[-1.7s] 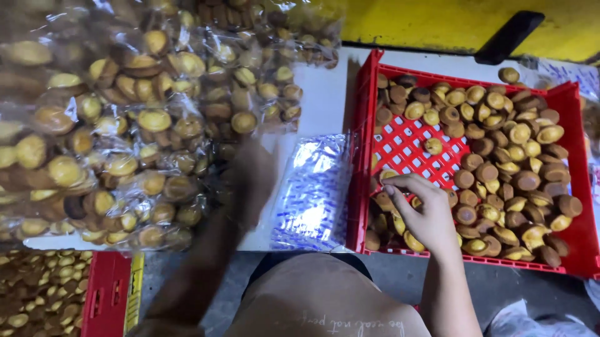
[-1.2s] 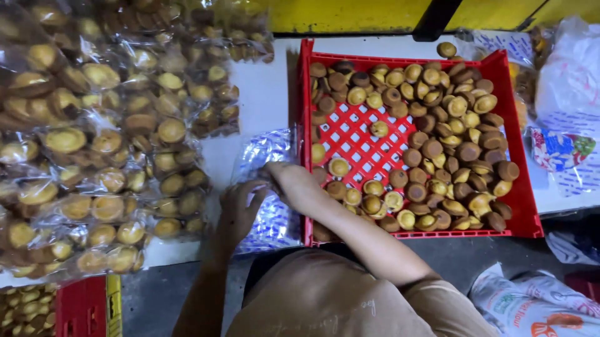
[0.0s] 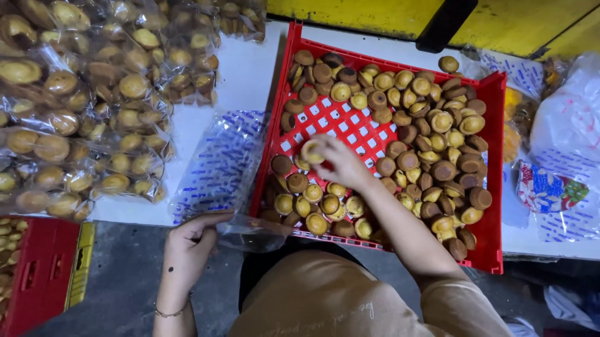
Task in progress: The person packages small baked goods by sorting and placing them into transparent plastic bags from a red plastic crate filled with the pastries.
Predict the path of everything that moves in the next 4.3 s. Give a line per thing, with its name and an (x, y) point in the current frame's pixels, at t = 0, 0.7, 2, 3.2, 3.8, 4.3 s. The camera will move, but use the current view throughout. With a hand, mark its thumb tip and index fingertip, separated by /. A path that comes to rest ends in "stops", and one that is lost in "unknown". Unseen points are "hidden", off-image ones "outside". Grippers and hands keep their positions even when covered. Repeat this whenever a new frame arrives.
clear plastic bag: (248, 232) (294, 205) (333, 169) (271, 168) (56, 114) hidden
clear plastic bag: hidden hidden hidden hidden (177, 163) (223, 166)
handful of small round pastries: (314, 152) (310, 157) (327, 171) (278, 173) (71, 117) hidden
left hand: (209, 231)/(230, 215) (282, 211)/(287, 197) (308, 181)/(339, 148) (279, 167)/(284, 145) (98, 98)/(77, 75) (213, 170)/(212, 170)
right hand: (317, 161)/(313, 147) (297, 181)/(301, 144) (357, 160)/(353, 154) (290, 174)/(300, 168) (279, 151)/(275, 146) (209, 174)/(203, 151)

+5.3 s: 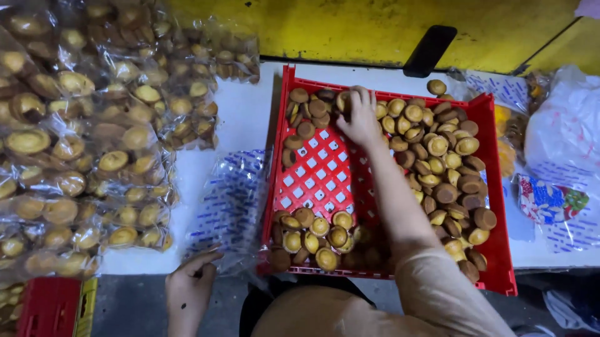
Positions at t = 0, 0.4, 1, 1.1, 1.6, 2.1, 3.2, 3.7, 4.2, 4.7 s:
clear plastic bag: (242, 262) (250, 258) (242, 245) (275, 238) (318, 204) (331, 194) (339, 194) (353, 184) (339, 187) (300, 197)
handful of small round pastries: (345, 103) (321, 104) (321, 110) (325, 103) (318, 203) hidden hidden (354, 182) (337, 189) (295, 202)
left hand: (207, 265)/(221, 255) (214, 258)/(230, 247) (211, 231)/(228, 217) (247, 227)/(265, 208) (315, 196)/(333, 182) (334, 180)/(336, 167) (334, 179)/(339, 187) (338, 186)/(350, 166) (320, 187)/(335, 164) (292, 195)/(295, 173)
right hand: (339, 119)/(346, 100) (315, 109)/(330, 96) (315, 124)/(321, 104) (320, 118)/(331, 96) (326, 214)/(316, 186) (334, 200)/(339, 190) (341, 196)/(343, 190) (365, 179)/(360, 173) (386, 177)/(389, 170) (303, 199)/(309, 191)

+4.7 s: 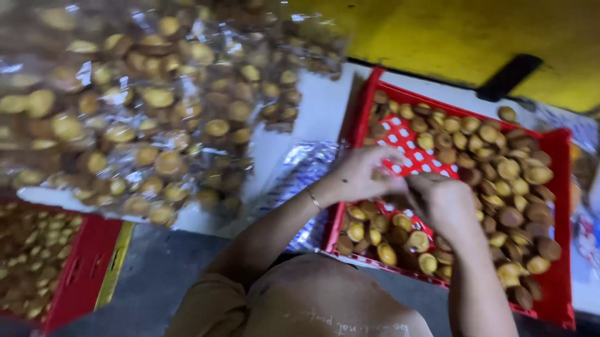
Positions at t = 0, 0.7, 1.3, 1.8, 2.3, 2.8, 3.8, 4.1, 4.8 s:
clear plastic bag: hidden (299, 189) (315, 211) (321, 224) (325, 240) (338, 238) (407, 181) (428, 185) (448, 186)
handful of small round pastries: hidden hidden hidden (439, 137) (380, 128) (454, 135) (405, 175) (425, 188) (448, 188)
few small round pastries: hidden hidden hidden hidden hidden hidden hidden (479, 160) (444, 174)
left hand: (393, 186)/(397, 167) (282, 201)/(279, 192) (314, 185)/(310, 190) (299, 209)/(308, 200) (294, 231)/(308, 226) (304, 221)/(321, 210) (394, 197)/(391, 176) (411, 186)/(434, 168) (434, 195)/(450, 171)
right hand: (401, 192)/(406, 186) (350, 182)/(345, 181) (323, 200)/(322, 197) (422, 141)/(427, 135) (373, 140)/(383, 122) (437, 140)/(455, 124) (400, 201)/(401, 192) (474, 180)/(482, 155) (451, 188)/(449, 180)

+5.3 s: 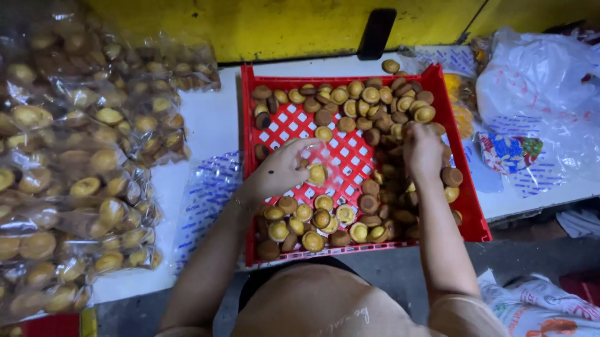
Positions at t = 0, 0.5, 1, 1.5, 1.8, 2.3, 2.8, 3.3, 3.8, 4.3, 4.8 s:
clear plastic bag: (317, 168) (260, 181) (43, 81) hidden hidden hidden hidden hidden hidden hidden hidden
clear plastic bag: hidden hidden hidden (206, 212) (214, 218) (252, 231) (249, 249) (236, 251) (294, 210) (305, 172) (314, 177)
handful of small round pastries: (314, 173) (259, 184) (45, 86) hidden hidden hidden hidden hidden hidden hidden hidden
handful of small round pastries: hidden hidden hidden hidden hidden hidden (369, 89) (330, 86) (323, 106) (301, 165) (314, 179)
few small round pastries: (318, 174) (261, 184) hidden hidden hidden hidden hidden hidden hidden hidden hidden
left hand: (303, 181)/(321, 148) (247, 163)/(253, 154) (30, 61)/(40, 62) (222, 238)/(222, 236) (215, 228)/(210, 226) (223, 220)/(230, 213) (217, 257)/(230, 248) (201, 259)/(218, 250) (268, 204)/(283, 190) (321, 189)/(324, 175) (303, 184)/(315, 156)
right hand: (404, 138)/(407, 134) (278, 178)/(280, 169) (262, 193)/(261, 189) (240, 208)/(236, 206) (202, 225)/(199, 218) (278, 190)/(279, 188) (360, 97)/(371, 85) (322, 98)/(330, 79) (315, 122)/(326, 98) (304, 195)/(301, 178) (355, 121)/(360, 110)

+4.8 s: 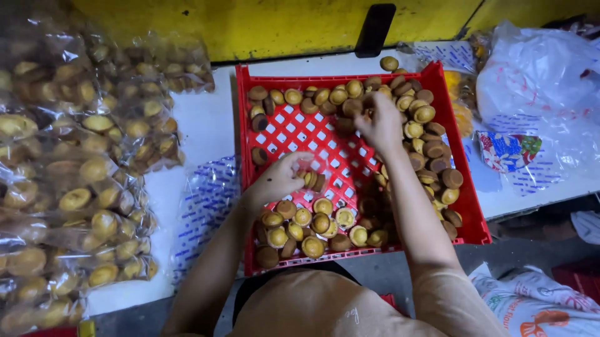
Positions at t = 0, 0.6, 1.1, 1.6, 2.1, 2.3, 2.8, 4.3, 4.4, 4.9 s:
clear plastic bag: (312, 178) (322, 167) (293, 181) (52, 99) hidden hidden hidden hidden hidden hidden
clear plastic bag: hidden hidden hidden (200, 222) (200, 222) (200, 222) (210, 238) (241, 244) (235, 247) (232, 245)
handful of small round pastries: (312, 181) (320, 173) (288, 186) (43, 107) hidden hidden hidden hidden hidden hidden
handful of small round pastries: hidden hidden hidden hidden hidden hidden hidden (386, 87) (391, 84) (342, 110)
few small brown pastries: (352, 110) (323, 172) (290, 185) hidden hidden hidden hidden hidden hidden hidden
left hand: (301, 186)/(313, 157) (307, 184)/(320, 149) (283, 172)/(289, 154) (32, 82)/(41, 86) (135, 168)/(90, 111) (221, 239)/(214, 234) (192, 216)/(198, 216) (198, 253)/(212, 240) (189, 254)/(207, 241) (180, 248)/(200, 234)
right hand: (353, 119)/(358, 107) (381, 124)/(381, 113) (298, 186)/(302, 174) (275, 193)/(268, 187) (269, 204)/(264, 200) (219, 214)/(216, 212) (211, 235)/(207, 238) (377, 90)/(393, 79) (380, 88)/(393, 78) (338, 123)/(344, 96)

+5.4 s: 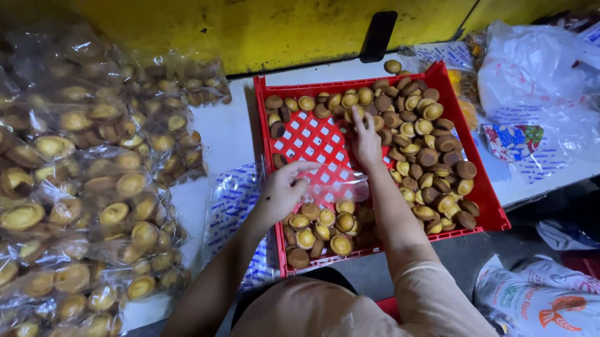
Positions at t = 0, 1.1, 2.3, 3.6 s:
clear plastic bag: (330, 185) (345, 187) (357, 181) (323, 196)
handful of small round pastries: (352, 120) (333, 129) (355, 183) (325, 200)
few small brown pastries: hidden hidden (406, 125) (329, 198)
left hand: (305, 186)/(321, 167) (323, 182)/(332, 171) (347, 189)/(356, 158) (316, 194)/(315, 185)
right hand: (347, 132)/(355, 108) (332, 151)/(336, 114) (403, 137)/(404, 124) (334, 188)/(329, 185)

